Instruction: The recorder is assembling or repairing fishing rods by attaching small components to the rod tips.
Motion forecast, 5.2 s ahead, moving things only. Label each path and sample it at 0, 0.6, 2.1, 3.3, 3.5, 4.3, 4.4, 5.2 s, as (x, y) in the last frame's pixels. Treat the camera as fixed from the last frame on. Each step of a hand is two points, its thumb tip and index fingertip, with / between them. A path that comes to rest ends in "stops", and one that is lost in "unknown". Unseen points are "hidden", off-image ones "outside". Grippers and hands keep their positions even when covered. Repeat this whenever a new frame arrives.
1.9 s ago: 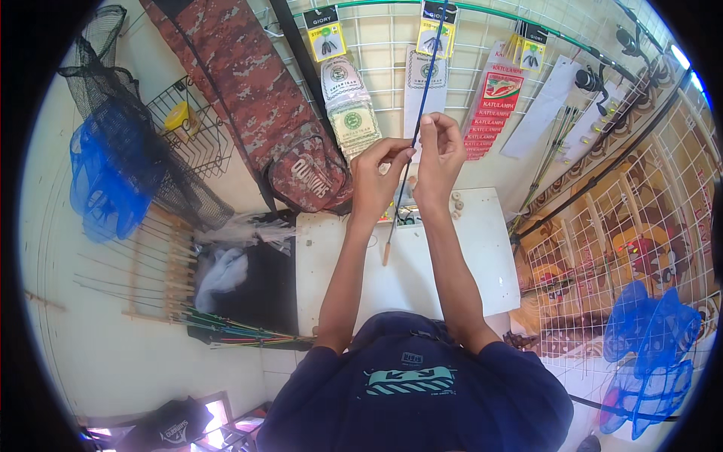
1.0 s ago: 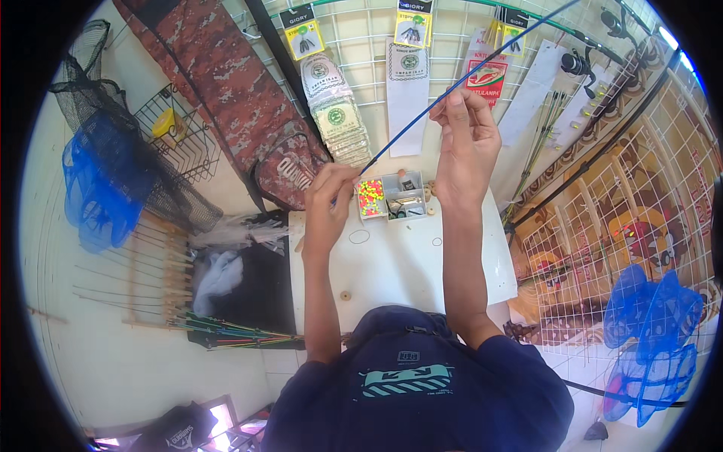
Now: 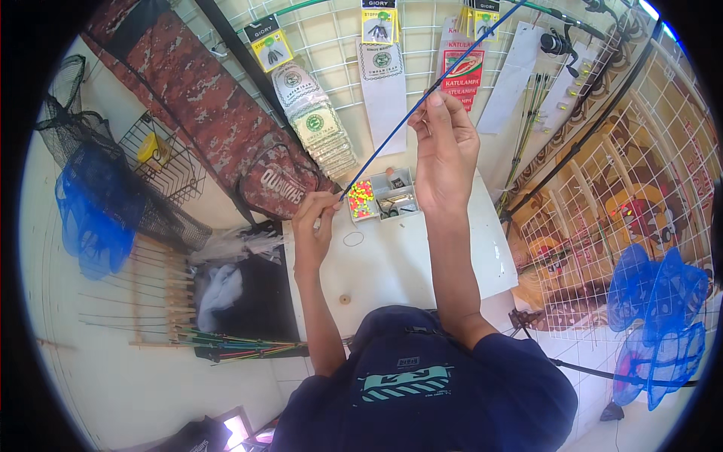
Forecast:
thin blue fishing rod with wooden handle: (395, 132) (397, 130) (458, 129) (505, 122) (507, 122) (507, 127) (509, 130) (519, 144)
left hand: (334, 207)/(335, 199) (335, 206)/(335, 202) (352, 210)/(354, 204) (364, 215)/(367, 209) (365, 214)/(367, 208) (372, 217)/(376, 210) stops
right hand: (436, 100)/(426, 95) (439, 98)/(439, 89) (573, 62)/(568, 56) (576, 101)/(572, 95) (576, 101)/(574, 92) (574, 103)/(568, 95) (575, 103)/(567, 98) (616, 101)/(607, 93)

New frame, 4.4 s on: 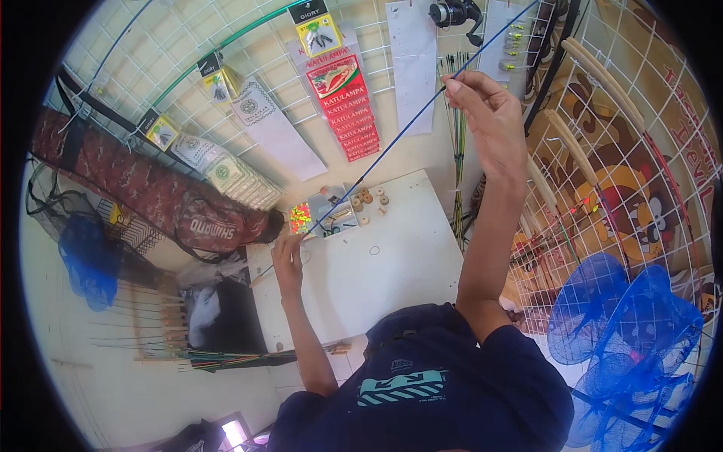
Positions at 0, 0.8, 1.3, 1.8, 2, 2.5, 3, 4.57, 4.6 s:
thin blue fishing rod with wooden handle: (398, 137) (406, 152) (414, 170) (417, 160) (420, 159) (396, 196) (369, 209) (342, 254) (344, 252)
left hand: (297, 243)/(299, 237) (294, 243)/(297, 236) (312, 247)/(312, 240) (370, 200)/(371, 189) (372, 198)/(374, 194) (370, 221)/(367, 210) (305, 256)/(305, 250) (422, 214)/(422, 202) (421, 215)/(422, 204)
right hand: (452, 84)/(447, 79) (523, 60)/(509, 52) (542, 59)/(533, 53) (559, 59)/(552, 53) (586, 67)/(576, 57) (615, 93)/(606, 86) (598, 104)/(597, 105) (462, 163)/(453, 157) (460, 162)/(452, 156)

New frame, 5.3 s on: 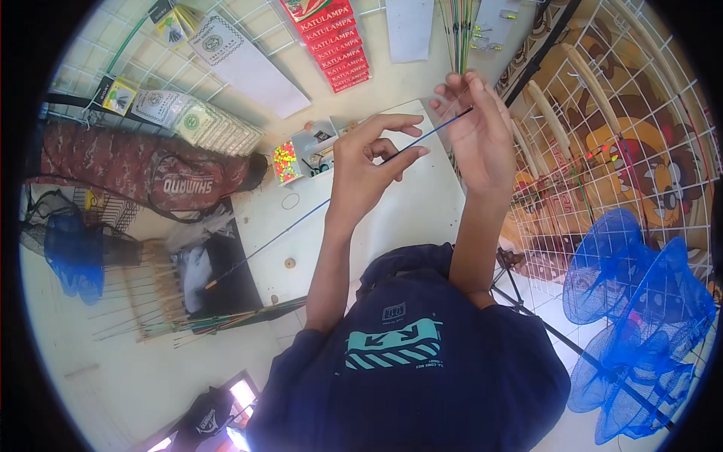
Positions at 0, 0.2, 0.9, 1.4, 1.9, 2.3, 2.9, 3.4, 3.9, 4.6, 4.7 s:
thin blue fishing rod with wooden handle: (330, 201) (330, 197) (324, 188) (325, 185) (325, 183) (328, 183) (326, 177) (328, 179) (330, 196) (328, 209) (328, 209)
left hand: (422, 156)/(414, 120) (423, 159)/(416, 119) (405, 129)/(404, 111) (404, 128)/(404, 114) (404, 126)/(402, 112) (406, 130)/(406, 116) (409, 130)/(411, 117) (408, 126)/(408, 114) (429, 139)/(428, 123) (281, 243)/(286, 243) (279, 241)/(285, 237)
right hand: (477, 83)/(461, 77) (449, 104)/(448, 97) (451, 100)/(462, 83) (446, 100)/(456, 89) (450, 99)/(460, 90) (453, 96)/(466, 87) (464, 89)/(463, 81) (543, 97)/(538, 89) (451, 111)/(449, 109) (469, 114)/(470, 114) (467, 118)/(468, 118)

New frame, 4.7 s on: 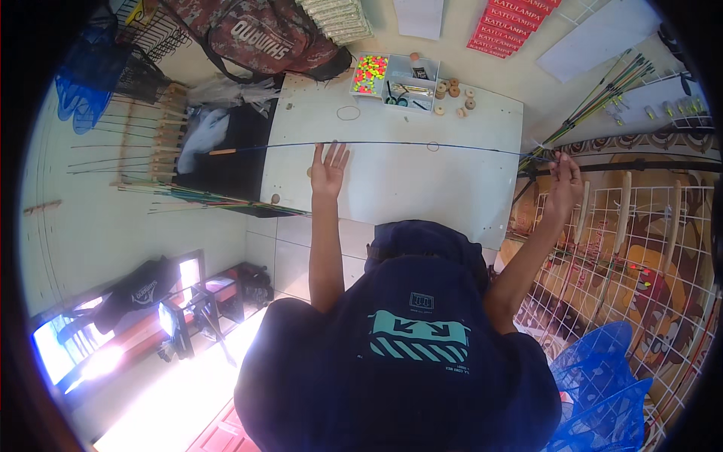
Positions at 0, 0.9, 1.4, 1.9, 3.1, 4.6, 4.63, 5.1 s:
thin blue fishing rod with wooden handle: (384, 142) (375, 148) (372, 144) (365, 142) (372, 143) (363, 161) stops
small round wooden spool: (310, 172) (311, 174) (371, 179) (454, 196) (336, 181) stops
left hand: (318, 145)/(323, 143) (323, 178)/(313, 167) (369, 177)/(373, 176) (451, 196)/(454, 197) (400, 158)/(386, 136) (440, 180)/(440, 180) (440, 179)/(439, 180) (399, 113)/(400, 109)
right hand: (564, 156)/(564, 156) (524, 156)/(524, 156) (512, 152)/(512, 152) (498, 144)/(499, 144) (498, 150)/(499, 148) (451, 182)/(451, 177) stops

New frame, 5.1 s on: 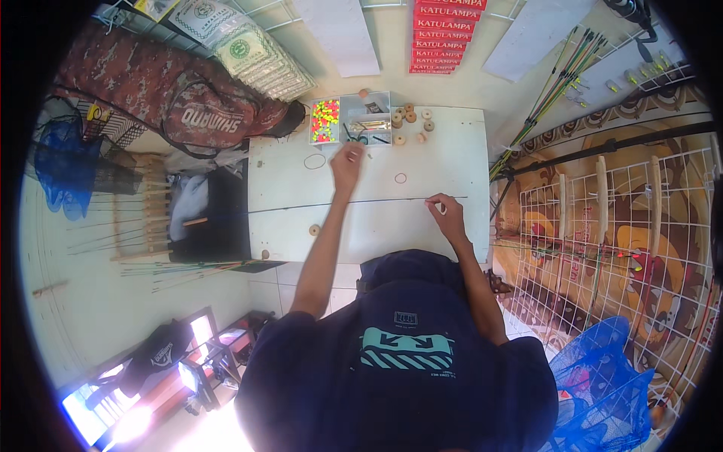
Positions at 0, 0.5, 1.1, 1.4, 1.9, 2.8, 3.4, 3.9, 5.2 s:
left hand: (362, 152)/(362, 147) (325, 133)/(327, 127) (324, 131)/(325, 127) (372, 152)/(373, 149) (426, 192)/(429, 188) (427, 193)/(434, 190) (428, 193)/(435, 191) (428, 194)/(435, 191) (435, 199)/(436, 197)
right hand: (427, 204)/(429, 202) (433, 201)/(434, 200) (438, 198)/(439, 195) (442, 195)/(444, 193) (441, 199)/(442, 197) stops

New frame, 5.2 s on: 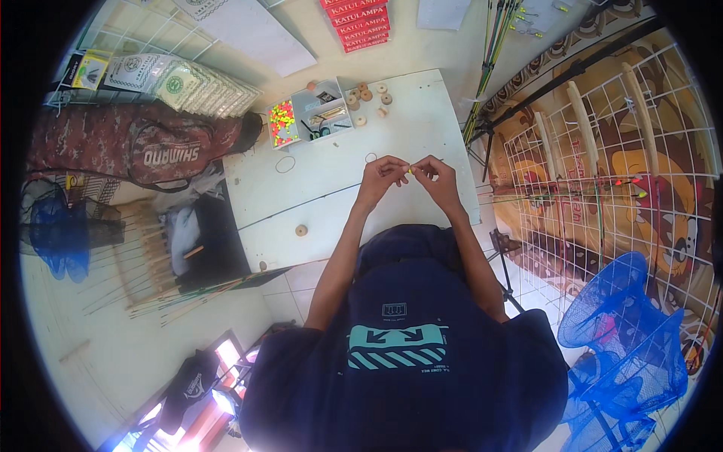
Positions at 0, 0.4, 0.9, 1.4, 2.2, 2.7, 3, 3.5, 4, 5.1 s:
small yellow bead: (410, 169) (405, 156) (427, 157) (428, 159) hidden hidden hidden hidden hidden hidden
left hand: (406, 170)/(407, 167) (397, 153)/(394, 151) (350, 129)/(354, 129) (339, 119)/(344, 121) (426, 151)/(423, 150) (427, 151)/(424, 155) (425, 164)/(420, 156) (423, 160)/(422, 152) (417, 158)/(420, 152) (420, 146)/(421, 138)
right hand: (414, 171)/(416, 170) (422, 165)/(421, 160) (430, 160)/(430, 156) (431, 161)/(429, 157) (430, 159)/(431, 152) (429, 161)/(427, 156) (428, 162)/(425, 158) (428, 161)/(425, 156) (426, 163)/(424, 157) (430, 160)/(430, 154)

